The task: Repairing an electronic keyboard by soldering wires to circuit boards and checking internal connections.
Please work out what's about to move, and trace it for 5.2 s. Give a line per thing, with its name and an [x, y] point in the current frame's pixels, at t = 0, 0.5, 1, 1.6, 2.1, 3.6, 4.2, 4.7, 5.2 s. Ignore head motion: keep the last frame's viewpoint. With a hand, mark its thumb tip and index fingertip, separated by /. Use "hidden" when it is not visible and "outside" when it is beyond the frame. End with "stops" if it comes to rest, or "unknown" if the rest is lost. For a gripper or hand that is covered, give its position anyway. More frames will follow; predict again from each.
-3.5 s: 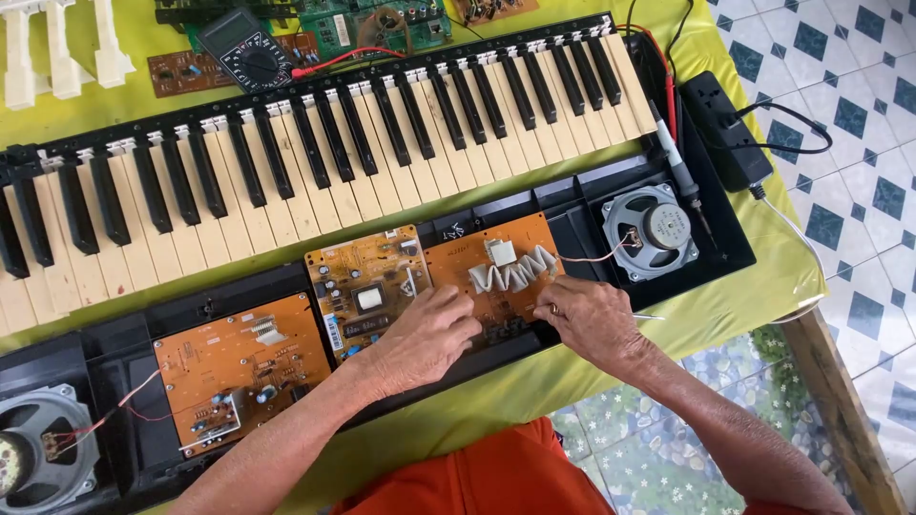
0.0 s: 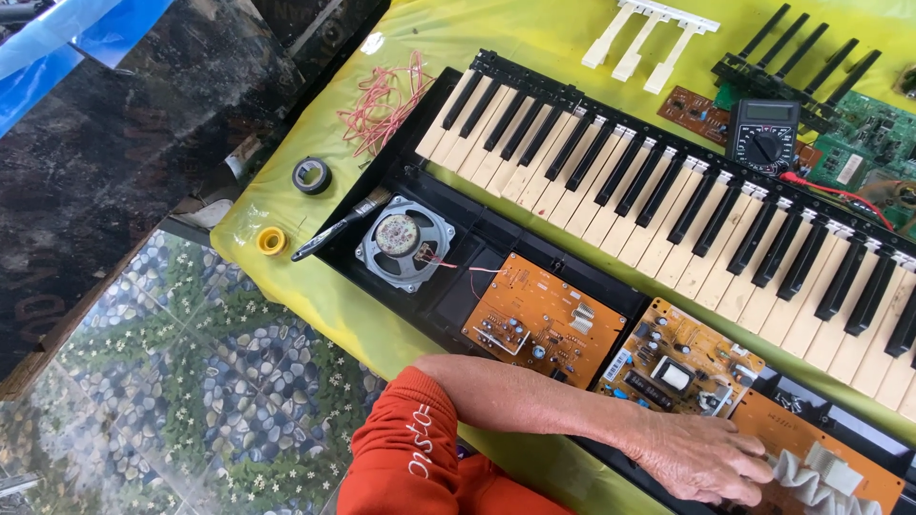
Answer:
orange circuit board with folded ribbon cable: [809, 465] [809, 465] [817, 477] [805, 472] [806, 477] [810, 479] [832, 485] [870, 505] [859, 479]
left hand: [723, 510]/[745, 495] [723, 507]/[743, 493] [729, 502]/[744, 491] [722, 494]/[743, 489] [728, 498]/[740, 487] [740, 500]/[737, 486] [746, 503]/[743, 488] outside/[767, 507] [761, 499]/[768, 492]

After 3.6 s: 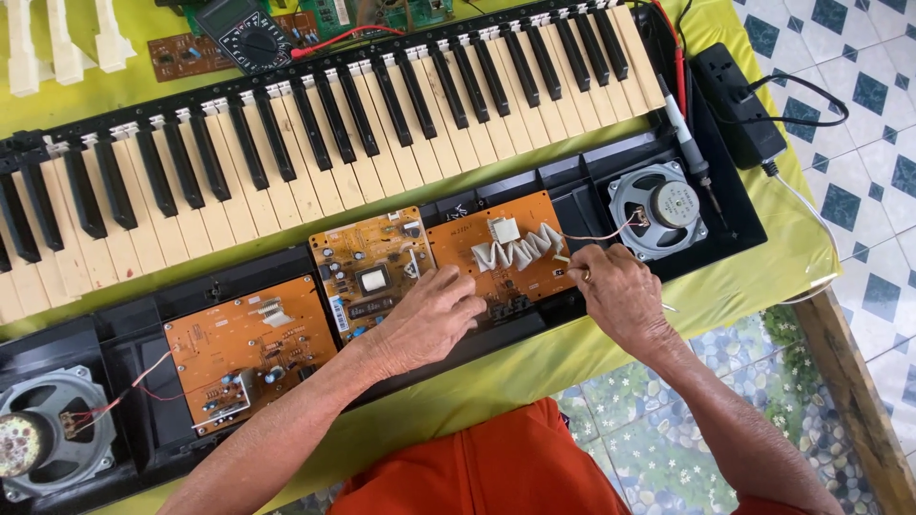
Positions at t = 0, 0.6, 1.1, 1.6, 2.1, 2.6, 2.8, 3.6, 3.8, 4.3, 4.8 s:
small brass-handled screwdriver: [587, 276] [614, 256] [633, 288] [645, 236] [611, 288] [578, 289] [577, 286] [571, 292] [568, 292] [644, 285] [640, 287]
orange circuit board with folded ribbon cable: [502, 257] [503, 255] [520, 249] [508, 236] [502, 247] stops
right hand: [580, 276]/[578, 267] [579, 251]/[582, 249] [617, 221]/[607, 223] [603, 236]/[603, 245] [575, 290]/[570, 277] [556, 282]/[552, 283] [556, 287]/[554, 286] [553, 288]/[560, 295] [551, 293]/[558, 297] [542, 293]/[551, 295] [541, 291]/[550, 294]

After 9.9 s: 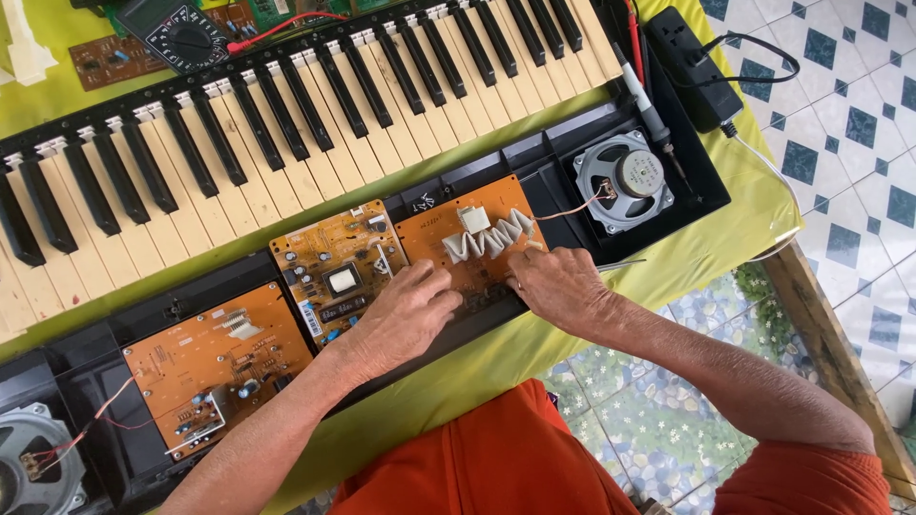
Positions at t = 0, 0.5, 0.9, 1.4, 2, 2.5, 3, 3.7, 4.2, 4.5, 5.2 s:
small brass-handled screwdriver: [604, 265] [583, 282] [568, 276] [566, 278] [567, 280] [565, 285] [567, 283] [568, 267] [565, 269] [555, 272] [546, 280]
right hand: [516, 274]/[523, 271] [554, 301]/[549, 273] [546, 289]/[543, 271] [543, 285]/[542, 273] [544, 287]/[544, 274] [546, 293]/[544, 278] [549, 289]/[546, 279] [555, 266]/[566, 253] [555, 259]/[574, 243] [547, 270]/[561, 255] [548, 279]/[547, 265]

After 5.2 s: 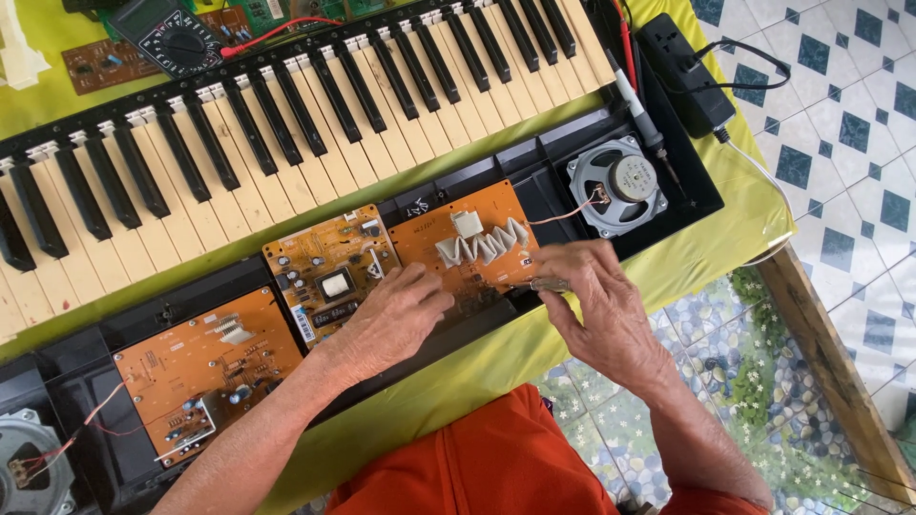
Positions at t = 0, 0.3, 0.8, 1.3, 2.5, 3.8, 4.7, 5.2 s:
small brass-handled screwdriver: [537, 285] [533, 282] [531, 287] [528, 284] [532, 285] [520, 327] [455, 335] [469, 360]
left hand: [440, 315]/[435, 314] [440, 316]/[436, 313] [439, 316]/[435, 314] [440, 316]/[436, 313] [440, 316]/[436, 312] [420, 293]/[415, 295] [379, 254]/[388, 253] [377, 251]/[386, 235]
right hand: [540, 284]/[537, 270] [532, 284]/[534, 263] [540, 288]/[527, 274] [528, 286]/[523, 268] [527, 284]/[523, 263] [520, 337]/[522, 328] [447, 344]/[438, 327] [463, 358]/[442, 356]

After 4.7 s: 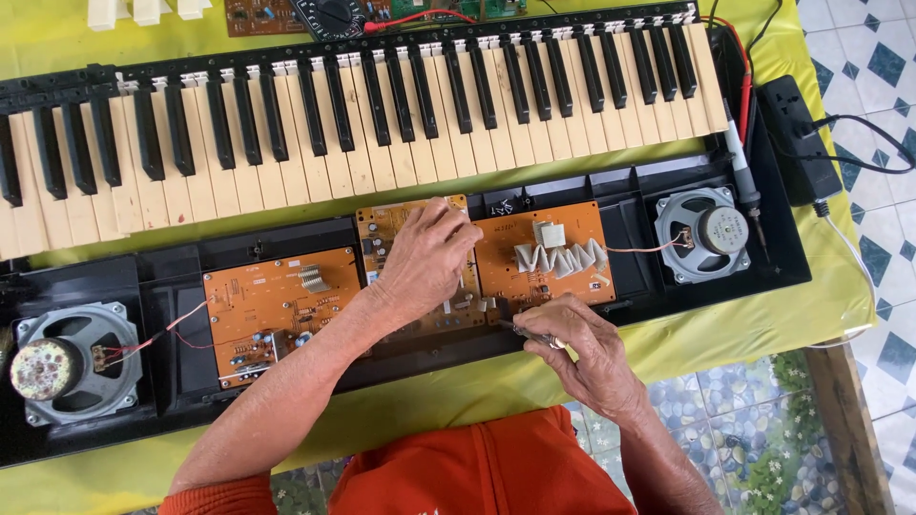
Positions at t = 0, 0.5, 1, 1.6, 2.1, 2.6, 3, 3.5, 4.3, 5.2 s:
small brass-handled screwdriver: [532, 335] [542, 362] [503, 332] [502, 329] [562, 259] [608, 206] [587, 205] [584, 209] [518, 186] [566, 208]
left hand: [463, 242]/[471, 243] [463, 239]/[477, 225] [470, 240]/[480, 215] [472, 241]/[472, 216] [472, 244]/[472, 217] [470, 245]/[477, 221] [469, 244]/[474, 221] [469, 245]/[472, 225] [469, 247]/[471, 225] [475, 243]/[471, 234]
right hand: [521, 342]/[520, 322] [534, 359]/[519, 352] [541, 352]/[510, 357] [529, 352]/[504, 361] [565, 330]/[546, 307] [510, 209]/[521, 204] [506, 197]/[511, 198] [506, 201]/[509, 203] [511, 196]/[508, 199] [547, 220]/[552, 221]

